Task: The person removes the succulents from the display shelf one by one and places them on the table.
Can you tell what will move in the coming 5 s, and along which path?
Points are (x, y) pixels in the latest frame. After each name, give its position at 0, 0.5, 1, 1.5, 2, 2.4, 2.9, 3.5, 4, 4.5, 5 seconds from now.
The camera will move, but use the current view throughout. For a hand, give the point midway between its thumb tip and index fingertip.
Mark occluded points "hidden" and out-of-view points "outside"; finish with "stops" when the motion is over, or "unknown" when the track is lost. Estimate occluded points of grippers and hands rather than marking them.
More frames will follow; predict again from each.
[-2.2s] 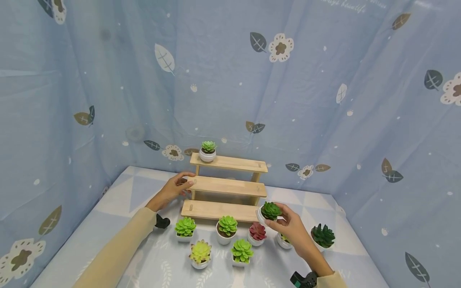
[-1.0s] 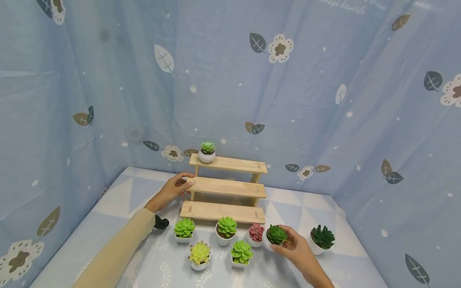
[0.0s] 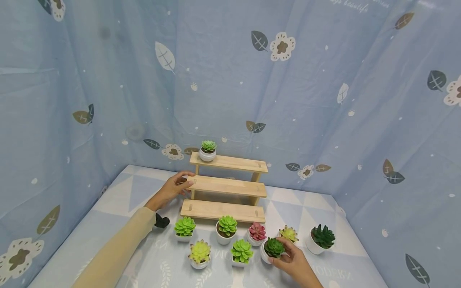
right hand: (269, 247) (269, 250) (269, 250) (269, 251) (273, 245) (277, 230) (270, 210) (251, 191) (236, 175) (223, 165) (216, 158)

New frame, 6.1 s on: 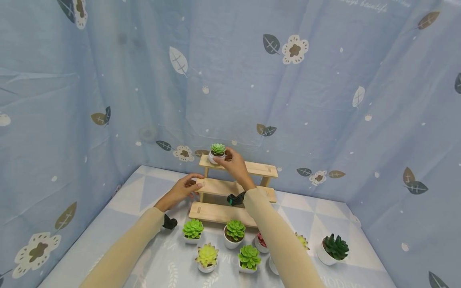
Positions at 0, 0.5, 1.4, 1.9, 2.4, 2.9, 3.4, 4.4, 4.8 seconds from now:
pale green succulent in round white pot: (218, 154) (217, 154) (221, 153) (225, 154) (231, 157) (237, 164) (243, 173) (257, 192) (262, 199)
right hand: (215, 153) (213, 155) (218, 153) (222, 154) (228, 157) (234, 163) (239, 174) (254, 192) (258, 199)

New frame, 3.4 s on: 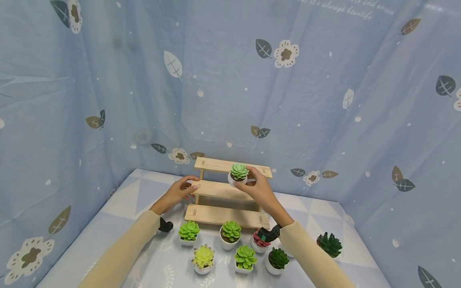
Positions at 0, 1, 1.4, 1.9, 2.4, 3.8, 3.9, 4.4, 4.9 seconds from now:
pale green succulent in round white pot: (238, 174) (252, 192) (257, 199) (263, 207) (269, 214) (290, 231) (292, 233) (300, 241) (308, 248)
right hand: (234, 175) (249, 192) (253, 199) (259, 207) (266, 214) (287, 228) (288, 230) (296, 238) (304, 246)

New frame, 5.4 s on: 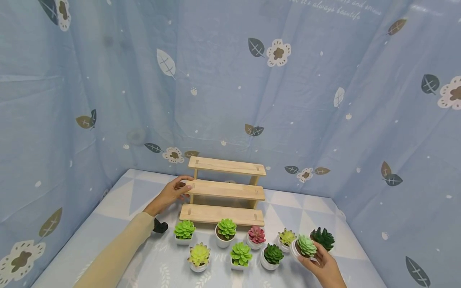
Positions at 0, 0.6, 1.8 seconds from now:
pale green succulent in round white pot: (304, 249) (306, 257) (306, 259)
right hand: (301, 245) (303, 253) (302, 257)

